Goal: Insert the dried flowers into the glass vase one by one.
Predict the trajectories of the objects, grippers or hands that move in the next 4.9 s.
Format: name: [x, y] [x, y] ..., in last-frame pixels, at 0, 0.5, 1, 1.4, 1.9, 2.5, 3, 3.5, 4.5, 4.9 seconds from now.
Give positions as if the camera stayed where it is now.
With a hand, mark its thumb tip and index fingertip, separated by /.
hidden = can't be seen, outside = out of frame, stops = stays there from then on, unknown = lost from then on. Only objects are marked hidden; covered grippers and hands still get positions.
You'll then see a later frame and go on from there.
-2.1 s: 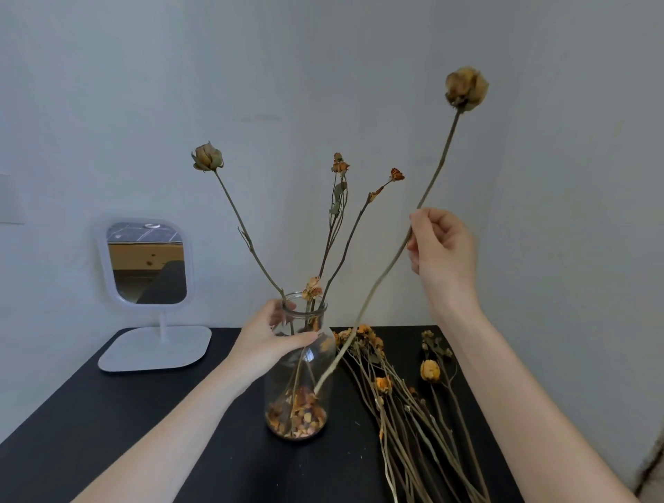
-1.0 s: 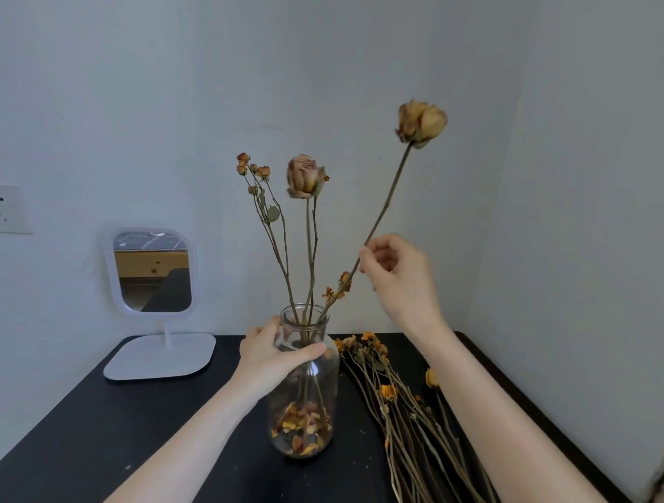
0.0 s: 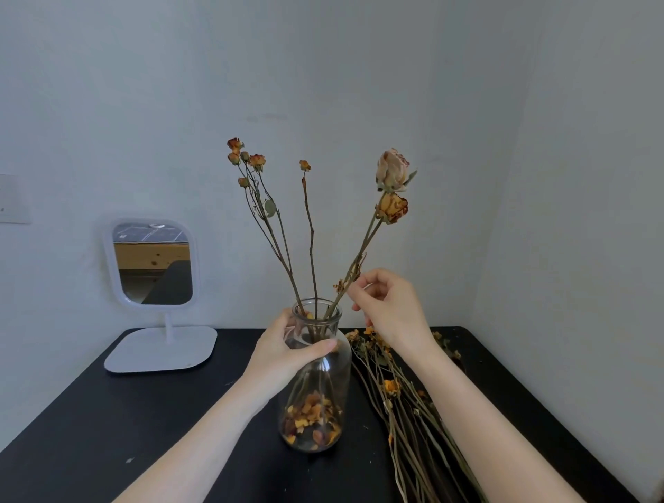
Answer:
dried spray of small pink roses: hidden hidden [392, 427] [393, 429] [389, 424] [383, 398] [384, 400] [393, 394] [189, 305] [236, 259]
dried deep orange rose: [414, 438] [414, 438] [414, 438] [414, 438] [430, 454] [423, 451] [437, 391] [465, 377] [451, 347] [435, 346]
left hand: [339, 341]/[318, 312] [363, 420]/[353, 407] [405, 407]/[388, 416] [395, 401]/[390, 433] [392, 390]/[390, 413] [384, 382]/[380, 402] [392, 380]/[386, 398] [405, 369]/[401, 385] [170, 351]/[173, 368] [231, 292]/[237, 314]
right hand: [347, 282]/[350, 287] [417, 348]/[419, 349] [423, 415]/[433, 415] [428, 415]/[435, 420] [400, 405]/[413, 417] [399, 401]/[407, 417] [419, 364]/[424, 384] [464, 327]/[458, 337] [455, 291]/[448, 295] [439, 287]/[432, 295]

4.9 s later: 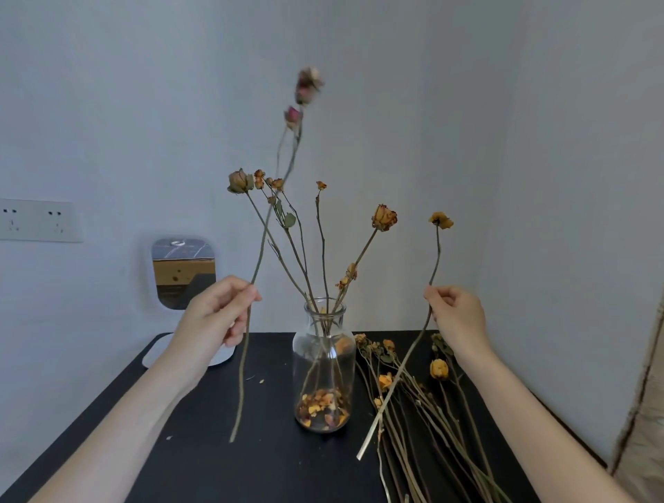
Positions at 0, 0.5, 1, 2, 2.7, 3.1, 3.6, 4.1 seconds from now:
dried spray of small pink roses: [258, 261] [256, 148] [300, 204] [340, 276] stops
dried deep orange rose: [421, 332] [421, 327] [420, 330] [445, 255] [398, 190] [359, 267] [355, 292] [355, 289]
left hand: [254, 287]/[259, 304] [272, 189]/[283, 203] [307, 235]/[314, 243] [342, 333]/[320, 305] [344, 332]/[330, 313] [343, 332]/[331, 318] [342, 330]/[330, 314] [328, 334]/[303, 307]
right hand: [427, 285]/[422, 292] [425, 283]/[420, 294] [423, 287]/[418, 294] [453, 226]/[445, 234] [388, 205]/[384, 207] [349, 279]/[348, 285] [345, 291]/[344, 297] [355, 293]/[356, 289]

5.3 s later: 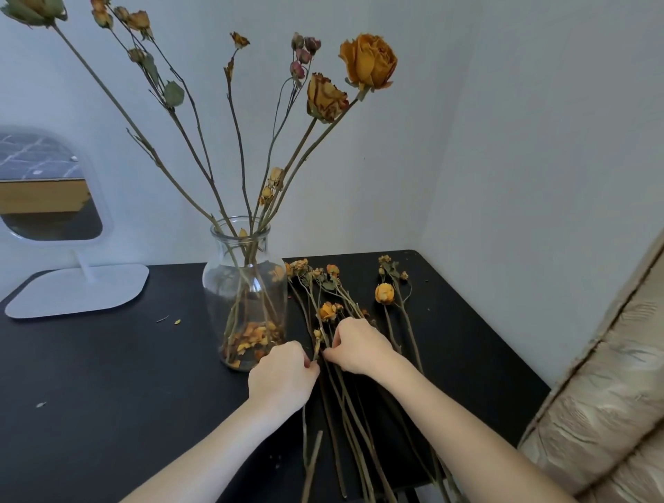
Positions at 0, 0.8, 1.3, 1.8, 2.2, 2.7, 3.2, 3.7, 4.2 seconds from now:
short dried stem with small orange bloom: [305, 399] [294, 385] [137, 157] [159, 87] [214, 207] [245, 275] stops
dried spray of cream-pink roses with leaves: [339, 373] [370, 319] [361, 288] [356, 281] [354, 276] [377, 215] [460, 19] [423, 21] [293, 149]
left hand: [316, 354]/[309, 360] [305, 338]/[302, 347] [137, 88]/[124, 93] outside [216, 140]/[212, 136] [249, 258]/[212, 217] [270, 256]/[247, 228] stops
right hand: [322, 347]/[336, 357] [361, 285]/[359, 305] [358, 258]/[352, 264] [351, 257]/[347, 259] [349, 256]/[344, 260] [370, 216]/[363, 215] [380, 109]/[374, 112] [355, 102]/[347, 105] [260, 200]/[261, 204]

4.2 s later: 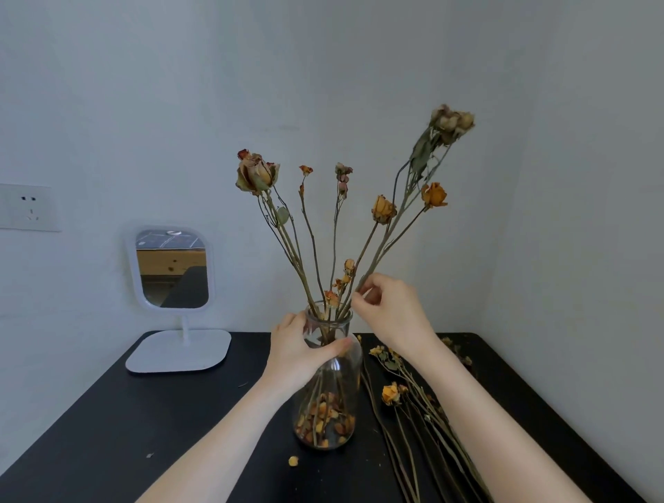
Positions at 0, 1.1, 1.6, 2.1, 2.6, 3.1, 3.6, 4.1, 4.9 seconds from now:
dried spray of cream-pink roses with leaves: [380, 252] [356, 276] stops
dried yellow rose: [486, 454] [486, 454] [486, 454] [486, 454] [501, 463] [487, 463] [475, 459] [496, 438] [482, 368]
branched dried spray of greenish rosebuds: [501, 436] [501, 436] [501, 436] [501, 436] [542, 446] [557, 427] [581, 407] [590, 403] [585, 379]
left hand: [352, 337]/[331, 313] [354, 335]/[325, 309] [374, 449]/[367, 448] [439, 403]/[431, 414] [479, 421]/[461, 424] [457, 416]/[441, 415] [457, 398]/[458, 414] [466, 360]/[472, 370] [431, 346]/[448, 352]
right hand: [349, 290]/[350, 293] [345, 284]/[342, 282] [431, 344]/[422, 344] [483, 408]/[483, 408] [476, 423]/[488, 444] [489, 400]/[494, 410] [503, 367]/[504, 375] [516, 357]/[514, 369] [511, 325]/[504, 334]

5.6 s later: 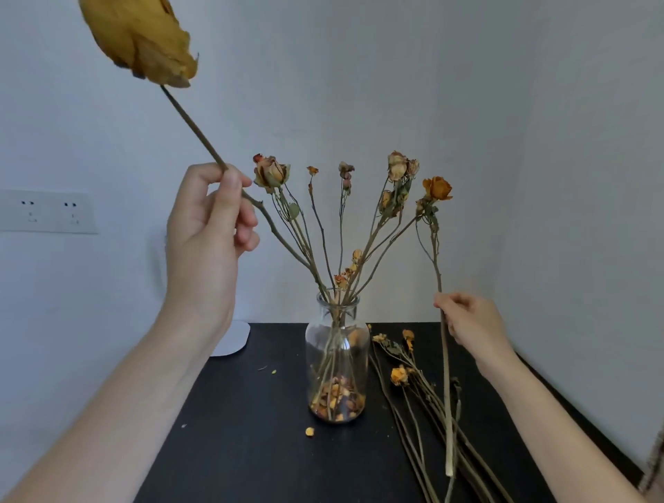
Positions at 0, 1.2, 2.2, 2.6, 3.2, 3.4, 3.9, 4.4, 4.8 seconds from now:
dried yellow rose: [247, 197] [312, 279] [318, 287] [324, 287] stops
branched dried spray of greenish rosebuds: [444, 332] [437, 336] [431, 324] [492, 189] [421, 181] [398, 208] [374, 237] [368, 261] [368, 265]
left hand: [232, 170]/[247, 185] [299, 235]/[304, 230] [308, 261]/[308, 259] [353, 324]/[338, 297] [357, 319]/[342, 298] stops
right hand: [434, 295]/[430, 302] [427, 301]/[425, 304] [423, 295]/[418, 300] [465, 223]/[452, 230] [391, 222]/[384, 229] [368, 250]/[366, 258] [359, 262]/[357, 260] [349, 279]/[349, 278] [352, 279]/[351, 284]

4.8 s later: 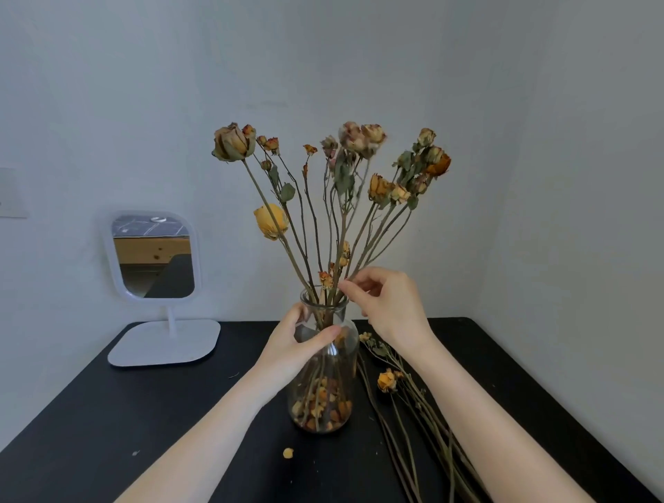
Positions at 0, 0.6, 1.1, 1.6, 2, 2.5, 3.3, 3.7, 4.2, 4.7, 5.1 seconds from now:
thin dried stem with tiny dark orange bud: [451, 446] [451, 446] [448, 480] [493, 459] [511, 453] [510, 456] [524, 417] [501, 407] [446, 400] [445, 399] [439, 394]
leafy dried stem with pale yellow blooms: [417, 397] [417, 397] [417, 397] [438, 425] [433, 421] [434, 419] [508, 329] [503, 255] [173, 100] [269, 154] [312, 238]
left hand: [343, 327]/[330, 303] [401, 432]/[396, 443] [419, 404]/[415, 413] [430, 381]/[420, 396] [428, 390]/[419, 398] [422, 371]/[417, 381] [507, 298]/[519, 301] [498, 300]/[519, 298] [179, 117]/[203, 125] [277, 174]/[285, 178] [322, 238]/[320, 240]
right hand: [340, 280]/[338, 285] [454, 392]/[453, 389] [445, 422]/[453, 445] [473, 397]/[477, 413] [487, 394]/[490, 409] [487, 398]/[494, 415] [516, 354]/[512, 368] [491, 342]/[488, 357] [438, 331]/[434, 342] [436, 332]/[434, 341] [429, 338]/[427, 343]

